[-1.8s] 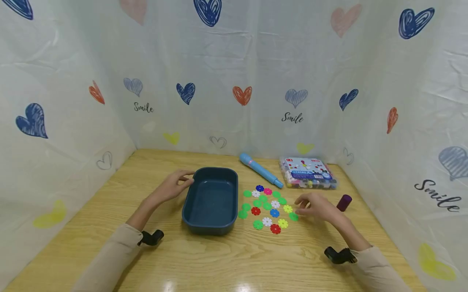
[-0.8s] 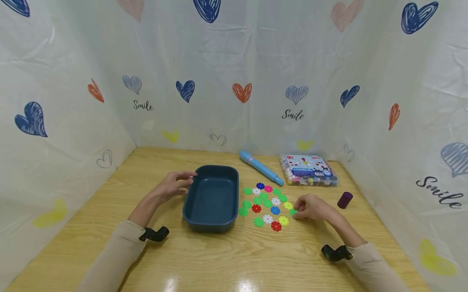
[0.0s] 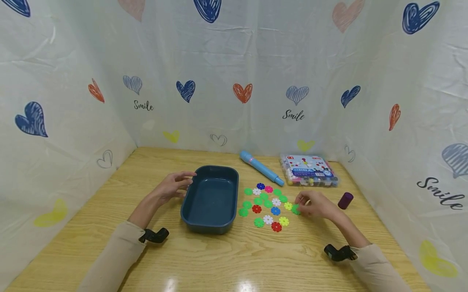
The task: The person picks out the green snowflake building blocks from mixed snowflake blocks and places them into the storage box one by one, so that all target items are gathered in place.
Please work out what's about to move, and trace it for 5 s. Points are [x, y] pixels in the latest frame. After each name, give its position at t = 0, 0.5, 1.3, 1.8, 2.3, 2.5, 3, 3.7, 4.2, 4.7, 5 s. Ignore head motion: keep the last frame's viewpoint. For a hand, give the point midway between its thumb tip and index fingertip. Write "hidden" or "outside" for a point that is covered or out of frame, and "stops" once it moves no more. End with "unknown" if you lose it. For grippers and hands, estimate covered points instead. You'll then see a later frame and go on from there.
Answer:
green snowflake block: [295, 209] [293, 199] [273, 182] [253, 174] [237, 171] [232, 171] [220, 168] [211, 175] [209, 181] stops
right hand: [296, 209] [293, 197] [273, 182] [250, 173] [235, 168] [230, 167] [218, 165] [210, 173] [207, 178] [208, 178] [212, 170]

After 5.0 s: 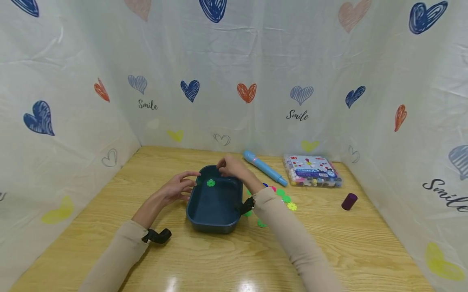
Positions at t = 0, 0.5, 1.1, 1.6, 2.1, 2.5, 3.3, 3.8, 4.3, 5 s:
green snowflake block: [286, 199] [286, 199] [286, 199] [286, 199] [285, 199] [286, 198] [287, 196] [285, 188] [278, 182] [255, 175]
right hand: [216, 170] [251, 172] [284, 193] [286, 199] [284, 202] [287, 200] [288, 194] [285, 186] [277, 180] [250, 172]

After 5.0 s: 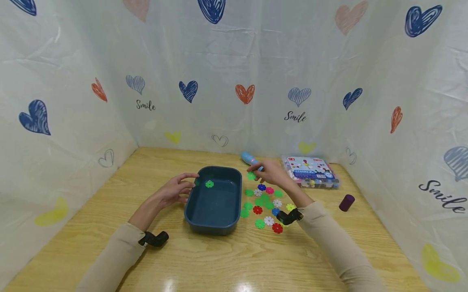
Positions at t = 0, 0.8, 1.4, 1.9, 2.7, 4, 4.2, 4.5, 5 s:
green snowflake block: [252, 176] [222, 174] [212, 179] [209, 187] [208, 191] stops
right hand: [248, 173] [220, 171] [210, 176] [208, 184] [210, 177] [266, 194] [266, 201] [266, 206] [266, 208]

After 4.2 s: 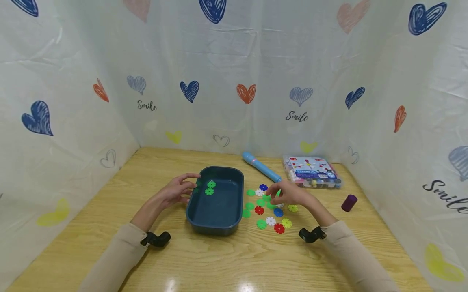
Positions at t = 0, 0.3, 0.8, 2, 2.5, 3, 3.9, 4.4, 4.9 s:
green snowflake block: [271, 205] [271, 205] [270, 205] [271, 203] [265, 196] [249, 187] [220, 181] [210, 185] [208, 194]
right hand: [268, 201] [268, 206] [268, 208] [270, 202] [263, 195] [247, 185] [216, 178] [206, 181] [204, 191]

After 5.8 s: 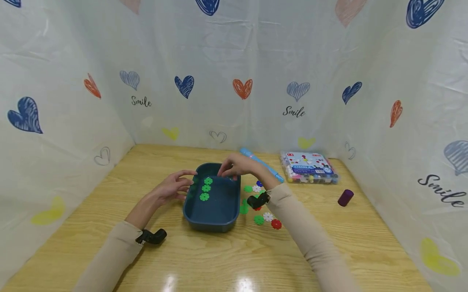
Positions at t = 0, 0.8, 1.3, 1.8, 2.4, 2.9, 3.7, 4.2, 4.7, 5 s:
green snowflake block: [258, 199] [258, 199] [258, 199] [257, 199] [256, 199] [255, 200] [257, 193] [249, 184] [235, 179] [225, 181]
right hand: [217, 177] [251, 195] [256, 200] [255, 201] [255, 202] [255, 201] [257, 192] [249, 183] [232, 177] [222, 179]

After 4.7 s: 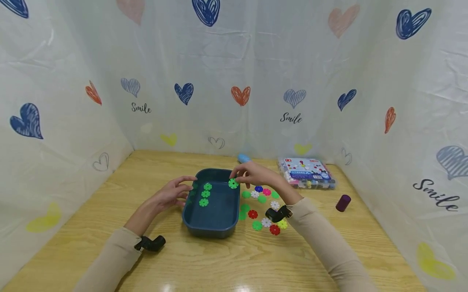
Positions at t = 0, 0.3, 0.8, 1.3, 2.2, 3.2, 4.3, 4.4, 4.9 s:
green snowflake block: [233, 183] [224, 186] [210, 192] [205, 199] [202, 212] stops
right hand: [231, 181] [220, 184] [207, 189] [201, 197] [202, 201] [251, 195] [242, 211] stops

